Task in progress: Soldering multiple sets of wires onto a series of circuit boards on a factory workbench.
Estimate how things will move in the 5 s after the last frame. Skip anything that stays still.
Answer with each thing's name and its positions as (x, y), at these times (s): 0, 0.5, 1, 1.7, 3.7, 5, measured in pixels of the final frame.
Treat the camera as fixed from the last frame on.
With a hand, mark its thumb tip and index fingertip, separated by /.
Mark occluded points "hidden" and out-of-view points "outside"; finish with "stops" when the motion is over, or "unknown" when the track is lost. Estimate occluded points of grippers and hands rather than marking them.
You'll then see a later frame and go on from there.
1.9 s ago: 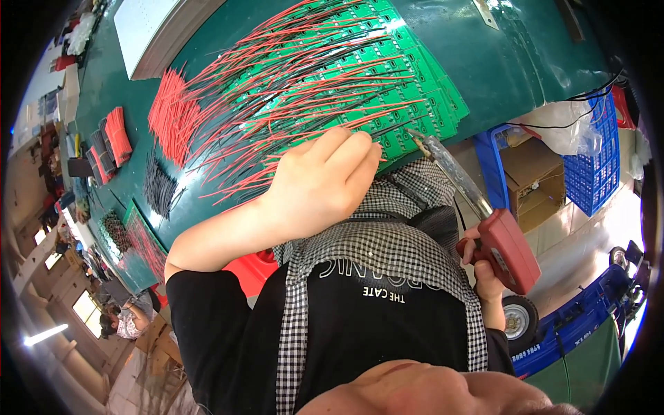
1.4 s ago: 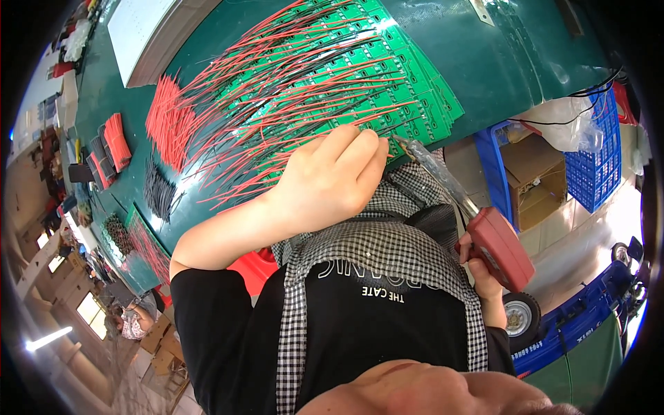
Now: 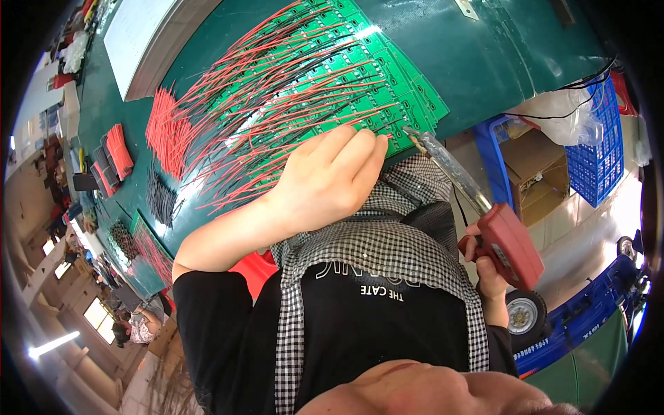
red soldering gun: (492, 218) (480, 217) (499, 215) (493, 214) (510, 219) (520, 182)
small bunch of black wires: hidden hidden hidden hidden (154, 179) (167, 202)
single red wire: (385, 138) (383, 135) (381, 129) (372, 111) hidden hidden
left hand: (359, 164)/(380, 136) (372, 156)/(378, 140) (361, 159)/(380, 136) (381, 146)/(399, 129) (153, 184)/(150, 180) (164, 199)/(161, 194)
right hand: (468, 262)/(490, 203) (462, 252)/(484, 211) (476, 263)/(488, 203) (475, 259)/(488, 204) (481, 255)/(499, 215) (488, 217)/(502, 188)

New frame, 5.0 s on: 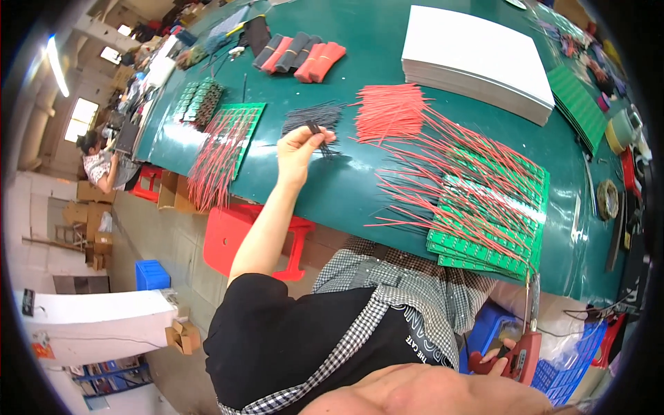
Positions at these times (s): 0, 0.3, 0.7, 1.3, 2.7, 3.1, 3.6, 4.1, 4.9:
red soldering gun: (528, 340) (536, 337) (505, 282) (494, 288) (476, 326) (476, 322) (478, 333) (479, 336) (476, 327)
small bunch of black wires: (319, 138) (385, 174) (462, 293) (454, 287) (392, 213) (386, 210) (382, 214) (397, 206) (399, 211)
left hand: (321, 134)/(324, 128) (391, 171)/(399, 165) (473, 301)/(471, 307) (479, 293)/(478, 297) (422, 241)/(441, 232) (425, 241)/(440, 232) (425, 241)/(440, 231) (428, 241)/(447, 231) (436, 243)/(449, 234)
right hand: (495, 354)/(514, 340) (507, 344)/(521, 335) (498, 298)/(518, 281) (485, 311)/(510, 288) (449, 349)/(470, 327) (449, 346)/(473, 323) (446, 352)/(471, 330) (449, 353)/(469, 335) (454, 347)/(485, 321)

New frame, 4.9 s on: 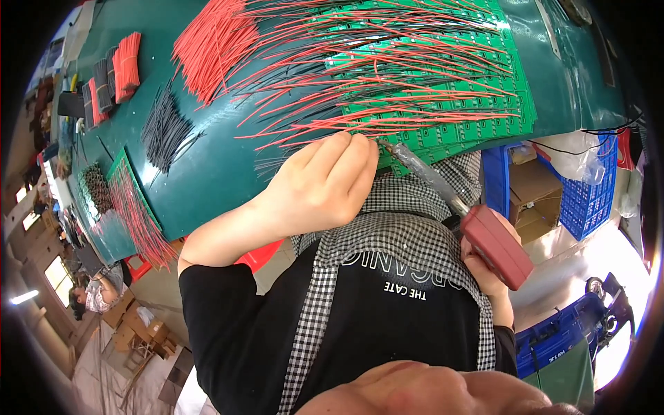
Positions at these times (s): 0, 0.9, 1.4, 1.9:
left hand: (353, 162)/(363, 143) (358, 171)/(385, 143) stops
right hand: (458, 254)/(482, 209) (464, 256)/(485, 213) (466, 251)/(496, 206) (465, 256)/(484, 221)

